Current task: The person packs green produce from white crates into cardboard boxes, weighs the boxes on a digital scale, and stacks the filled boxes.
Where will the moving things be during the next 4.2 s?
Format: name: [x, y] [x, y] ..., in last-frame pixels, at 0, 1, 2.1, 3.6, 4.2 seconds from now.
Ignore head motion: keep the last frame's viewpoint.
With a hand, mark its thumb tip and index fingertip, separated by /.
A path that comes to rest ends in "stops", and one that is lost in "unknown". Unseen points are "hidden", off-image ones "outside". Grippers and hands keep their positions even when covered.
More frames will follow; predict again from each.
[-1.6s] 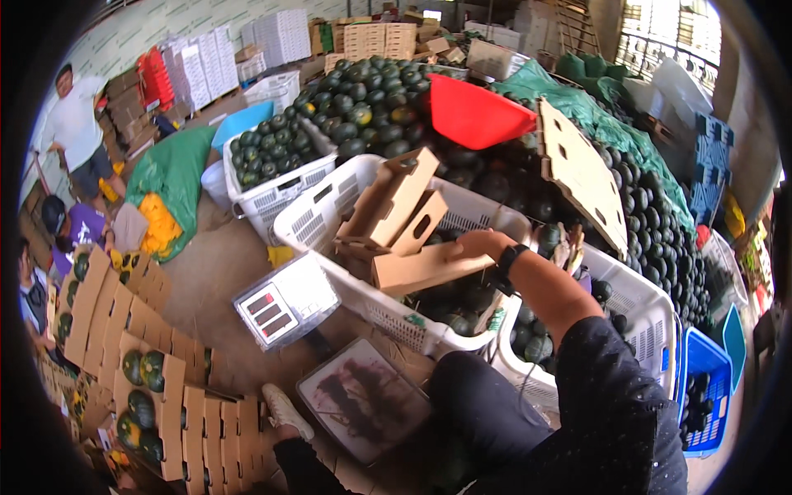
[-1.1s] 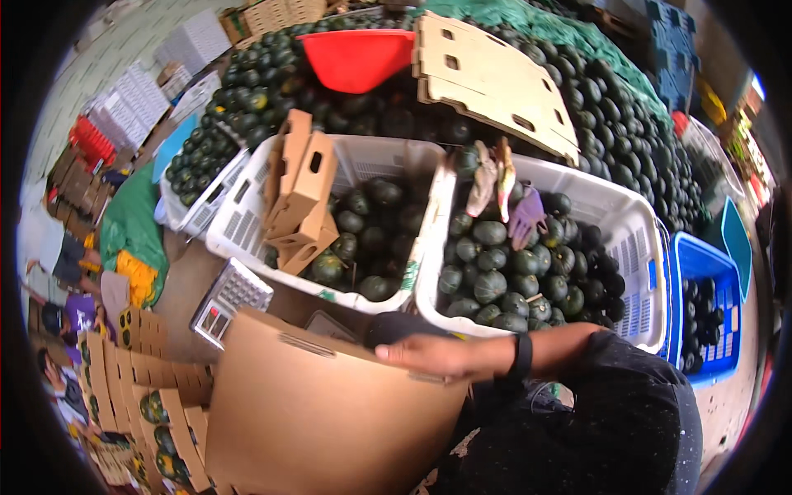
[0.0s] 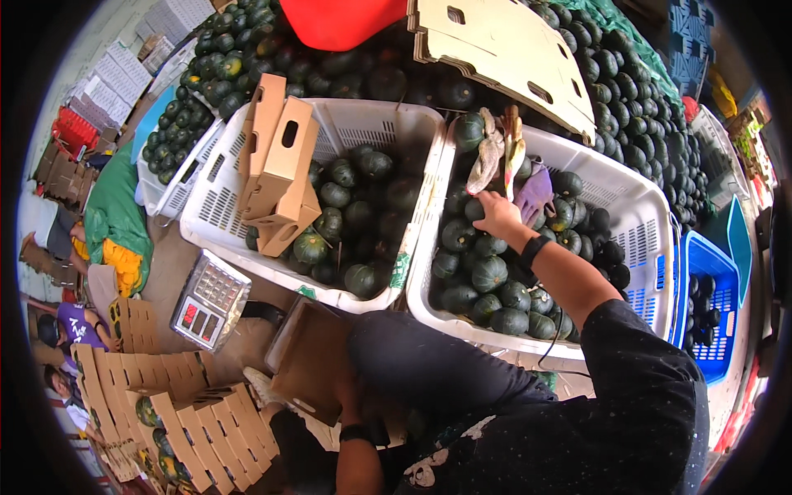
dark green squash: [476, 209] [321, 354] [319, 341] hidden hidden
left hand: [362, 374]/[354, 365] [312, 347]/[305, 344] [362, 351]/[343, 341] [287, 366]/[291, 349] [328, 368]/[324, 362]
right hand: [480, 223]/[483, 197] [520, 252]/[516, 234] [469, 247]/[453, 226] [466, 308]/[439, 283] [542, 297]/[540, 284]

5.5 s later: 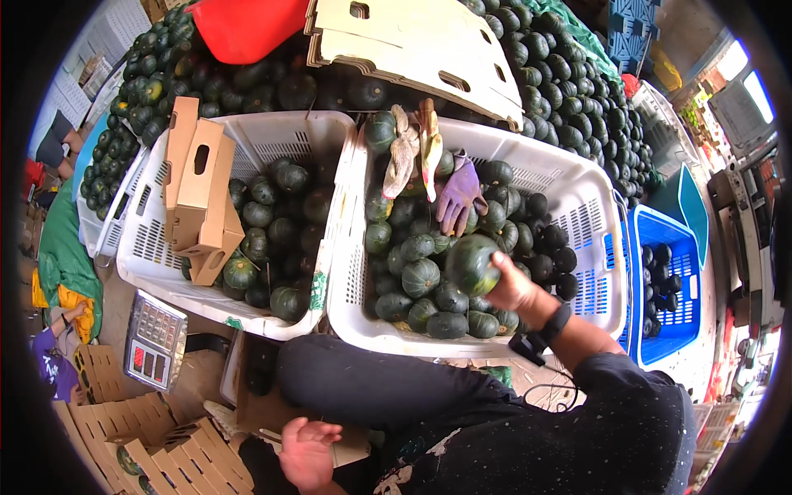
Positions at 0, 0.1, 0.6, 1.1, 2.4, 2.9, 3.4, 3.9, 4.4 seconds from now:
cardboard tray box: [275, 402] [275, 402] [275, 402] [275, 402] [293, 394] [197, 468] [142, 481] hidden hidden
cardboard tray box: [179, 151] [179, 151] [179, 151] [179, 151] [179, 151] [179, 151] [179, 151] [192, 157] [139, 354]
green squash with yellow patch: [473, 264] [419, 323] [292, 403] hidden [242, 487] [242, 487] [242, 487] hidden hidden
green squash with yellow patch: hidden hidden hidden [472, 262] [277, 409] [277, 409] [277, 409] hidden hidden
left hand: [277, 453]/[298, 411] [315, 455]/[311, 384] [283, 405]/[271, 409] [285, 406]/[268, 394] [290, 420]/[297, 415] outside outside outside outside/[244, 470]
right hand: [495, 258]/[457, 252] [442, 323]/[399, 295] [503, 211]/[504, 187] [484, 242]/[472, 230] [295, 345]/[292, 332] [174, 404]/[174, 378] [152, 427]/[145, 414] [198, 193]/[196, 177] [253, 337]/[237, 352]

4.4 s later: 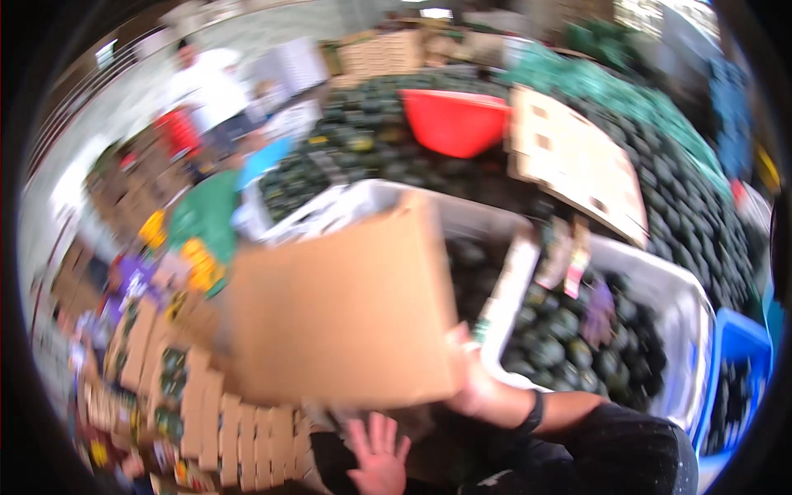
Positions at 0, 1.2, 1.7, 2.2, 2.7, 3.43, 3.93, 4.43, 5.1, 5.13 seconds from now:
cardboard tray box: [340, 309] [387, 403] [379, 400] stops
purple work glove: [598, 312] [553, 268] [520, 221] stops
floral fabric gloves: [564, 256] [564, 256] [525, 206] [544, 208] stops
dark green squash: hidden hidden hidden hidden [553, 285] [575, 341] [573, 342] [386, 418] hidden hidden
dark green squash: hidden [547, 238] [547, 238] [547, 238] [547, 238] [547, 238] [547, 238] [545, 260] [471, 310] [423, 358]
left hand: [345, 477]/[353, 435] [415, 418]/[428, 408] [409, 427]/[419, 418] [406, 428]/[420, 422] [408, 445]/[423, 433] [410, 432]/[421, 415] [390, 428]/[402, 414] [373, 420]/[377, 403] [413, 389]/[373, 373] [417, 390]/[376, 372]
right hand: [443, 334]/[422, 342] [565, 263]/[575, 253] [513, 228]/[508, 218] [550, 276]/[548, 266] [552, 298]/[562, 275] [585, 323]/[550, 333] [592, 325]/[563, 330] [541, 276]/[543, 252] [512, 331]/[490, 319] [496, 344]/[481, 325]

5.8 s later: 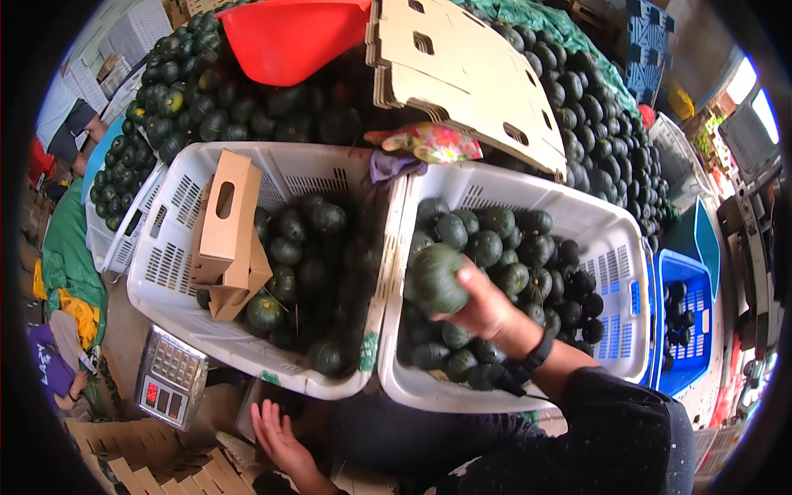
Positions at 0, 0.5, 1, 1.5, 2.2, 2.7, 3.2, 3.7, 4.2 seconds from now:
dark green squash: [438, 278] [308, 419] hidden hidden hidden hidden hidden hidden hidden
dark green squash: hidden [486, 242] outside [306, 449] hidden hidden hidden hidden hidden
dark green squash: hidden hidden hidden hidden [453, 345] [285, 435] stops
left hand: [263, 424]/[255, 404] [314, 418]/[293, 413] outside/[266, 477] [317, 453]/[300, 456] [298, 451]/[276, 439] [285, 440]/[264, 443] [261, 478]/[254, 478] [305, 452]/[315, 452] unknown
right hand: [466, 273]/[432, 259] [482, 238]/[503, 233] [385, 435]/[351, 404] [492, 310]/[476, 280] [466, 334]/[429, 331] [406, 443]/[375, 423] [261, 457]/[229, 430] [291, 374]/[309, 360] unknown

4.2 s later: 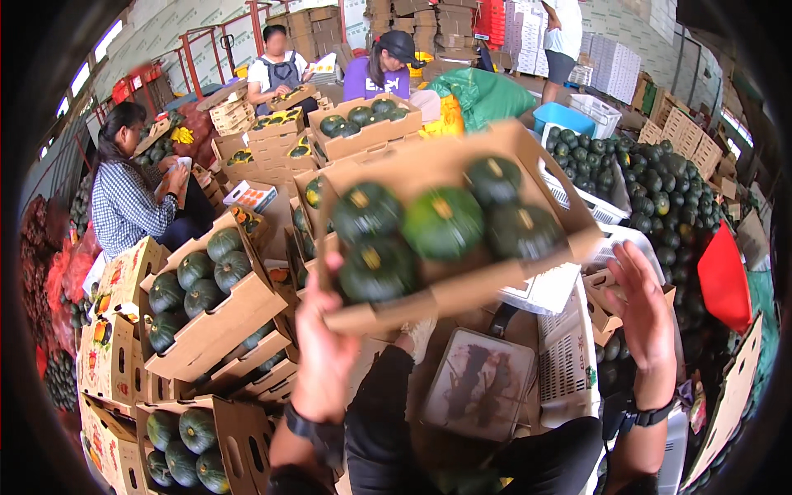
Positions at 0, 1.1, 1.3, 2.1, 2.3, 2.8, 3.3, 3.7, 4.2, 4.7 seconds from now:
cardboard tray box: [445, 229] [398, 176] hidden hidden hidden hidden hidden hidden hidden hidden
cardboard tray box: [613, 291] [678, 281] [523, 376] [458, 370] [484, 378] stops
dark green squash: hidden hidden [656, 461] [615, 470] [632, 481] hidden hidden hidden hidden hidden
dark green squash: hidden hidden hidden hidden hidden hidden outside [631, 486] [480, 377] [442, 398]
left hand: [331, 297]/[342, 254] [341, 283]/[345, 252] [450, 350]/[474, 340] [455, 410]/[451, 402] [494, 405]/[488, 394] [525, 444]/[526, 426] [525, 457]/[531, 432] [587, 479]/[591, 446] [493, 375]/[468, 357] [451, 405]/[446, 383]
right hand: [651, 279]/[625, 250] [676, 352]/[667, 352] [576, 443]/[555, 444] [620, 467]/[612, 469] [637, 488]/[621, 469] unknown

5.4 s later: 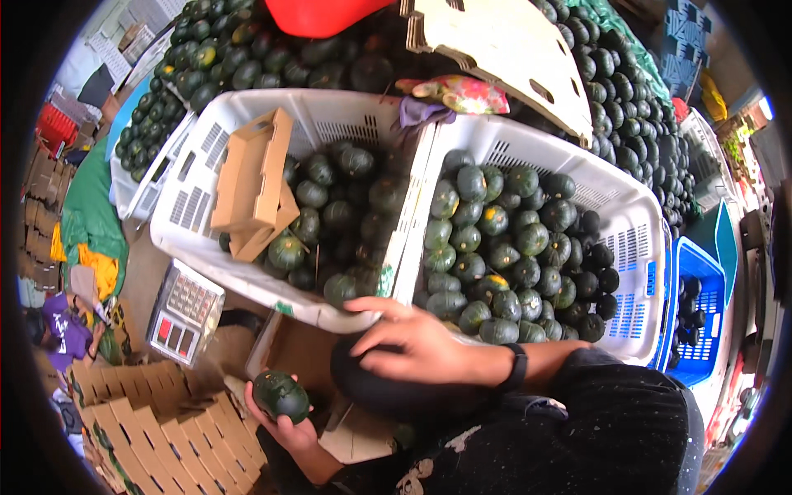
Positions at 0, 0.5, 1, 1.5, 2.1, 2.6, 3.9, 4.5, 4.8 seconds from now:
dark green squash: [471, 182] [475, 184] [317, 406] hidden hidden hidden hidden hidden hidden
green squash with yellow patch: hidden hidden hidden [448, 191] [466, 222] [463, 281] hidden hidden hidden
dark green squash: hidden hidden hidden hidden hidden hidden [512, 277] [279, 395] [291, 380]
left hand: [276, 417]/[249, 378] [301, 340]/[273, 335] [333, 406]/[304, 354] [341, 346]/[325, 348] [304, 362]/[277, 355] [332, 419]/[321, 399] [314, 421]/[304, 407] [277, 385]/[273, 396] [290, 380]/[277, 388]
right hand: [373, 365]/[364, 347] [483, 179]/[482, 174] [422, 304]/[390, 288] [434, 209]/[452, 176] [496, 223]/[462, 219] [506, 259]/[443, 263] [530, 248]/[492, 256] [430, 384]/[409, 348] [424, 388]/[412, 339]

